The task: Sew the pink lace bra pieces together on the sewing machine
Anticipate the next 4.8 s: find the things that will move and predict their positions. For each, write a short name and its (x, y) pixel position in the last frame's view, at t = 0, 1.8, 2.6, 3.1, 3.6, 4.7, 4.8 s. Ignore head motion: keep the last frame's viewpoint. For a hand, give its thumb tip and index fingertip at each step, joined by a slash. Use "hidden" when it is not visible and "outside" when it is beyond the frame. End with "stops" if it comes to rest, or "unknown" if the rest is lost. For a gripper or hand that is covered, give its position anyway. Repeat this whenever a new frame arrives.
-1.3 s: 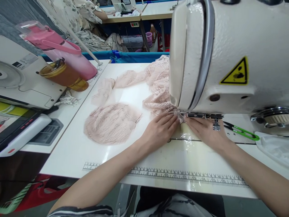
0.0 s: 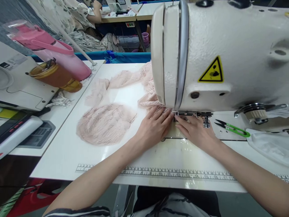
pink lace bra piece: (106, 124) (106, 123) (29, 105) (4, 125) hidden (169, 144) (169, 144)
left hand: (170, 125)/(173, 115) (121, 130)/(122, 132) outside unknown
right hand: (179, 124)/(178, 117) (185, 119)/(188, 121) unknown

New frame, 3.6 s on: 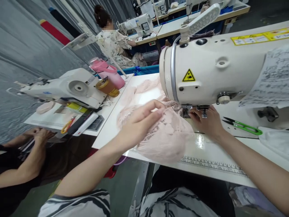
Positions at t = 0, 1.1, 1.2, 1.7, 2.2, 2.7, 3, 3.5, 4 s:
pink lace bra piece: hidden (175, 131) (175, 131) (174, 131) (174, 130) (178, 131) (174, 126) (175, 121) (174, 116)

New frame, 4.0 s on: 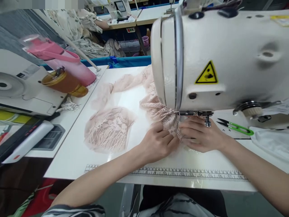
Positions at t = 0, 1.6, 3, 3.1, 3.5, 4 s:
pink lace bra piece: (171, 125) (167, 124) (166, 120) (165, 120) (164, 117) (165, 116)
left hand: (175, 135)/(172, 142) (170, 139)/(176, 132) (168, 134)/(174, 128) (168, 134)/(173, 127) (168, 130)/(172, 125) (169, 129)/(175, 119)
right hand: (183, 140)/(181, 134) (184, 132)/(178, 136) unknown

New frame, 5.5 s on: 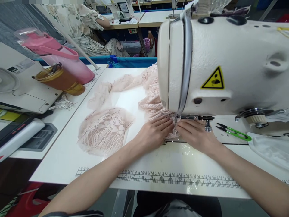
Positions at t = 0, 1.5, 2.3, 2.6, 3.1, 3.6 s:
pink lace bra piece: (163, 117) (161, 112) (161, 110) stops
left hand: (167, 130)/(175, 125) (170, 134)/(177, 124) (174, 132)/(178, 125) (171, 131)/(175, 131) (169, 128)/(174, 124) (170, 130)/(175, 123)
right hand: (183, 129)/(177, 130) (187, 127)/(180, 129) (185, 125)/(183, 126) (188, 126)/(181, 127) (179, 131)/(174, 132) (179, 131)/(174, 133)

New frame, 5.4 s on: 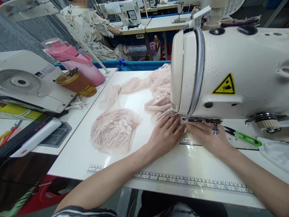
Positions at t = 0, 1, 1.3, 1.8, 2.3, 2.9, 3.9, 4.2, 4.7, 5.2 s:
pink lace bra piece: (164, 111) (164, 111) (164, 111) (163, 111) (162, 111) (162, 110) (161, 110) (161, 110) (160, 109) (172, 111)
left hand: (181, 133)/(185, 125) (175, 130)/(180, 124) (176, 130)/(180, 123) (177, 133)/(183, 125) (176, 133)/(184, 126) (177, 132)/(183, 126) (177, 132)/(183, 125) (178, 131)/(184, 123) (178, 130)/(181, 121) (170, 97)/(171, 97)
right hand: (194, 127)/(189, 128) (185, 134)/(184, 128) (186, 133)/(184, 126) (189, 131)/(186, 124) (192, 132)/(185, 125) (188, 131)/(186, 126) (189, 130)/(186, 124) (188, 130)/(186, 125) (191, 124)/(190, 124) (194, 125)/(194, 121)

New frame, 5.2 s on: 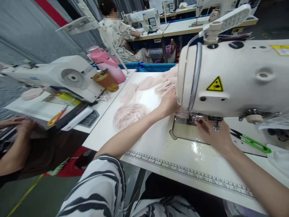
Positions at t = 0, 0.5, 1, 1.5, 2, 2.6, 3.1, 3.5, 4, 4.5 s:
pink lace bra piece: (129, 116) (129, 118) (176, 150) (184, 147) (180, 137) (178, 131) (177, 130) (177, 130) (180, 134) (179, 127)
left hand: (179, 96)/(180, 96) (136, 127)/(137, 127) (167, 139)/(173, 146) (188, 141)/(189, 138) (185, 132)/(191, 125) (185, 129)/(191, 120) (185, 130)/(192, 120) (185, 129)/(192, 120) (186, 130)/(192, 124) (164, 141)/(170, 140)
right hand: (199, 122)/(199, 119) (196, 124)/(198, 121) (197, 122)/(197, 120) (201, 128)/(192, 131) (202, 124)/(195, 126) (199, 124)/(193, 125) (197, 123)/(192, 124) (200, 122)/(193, 125) (201, 125)/(193, 126) (197, 134)/(189, 130)

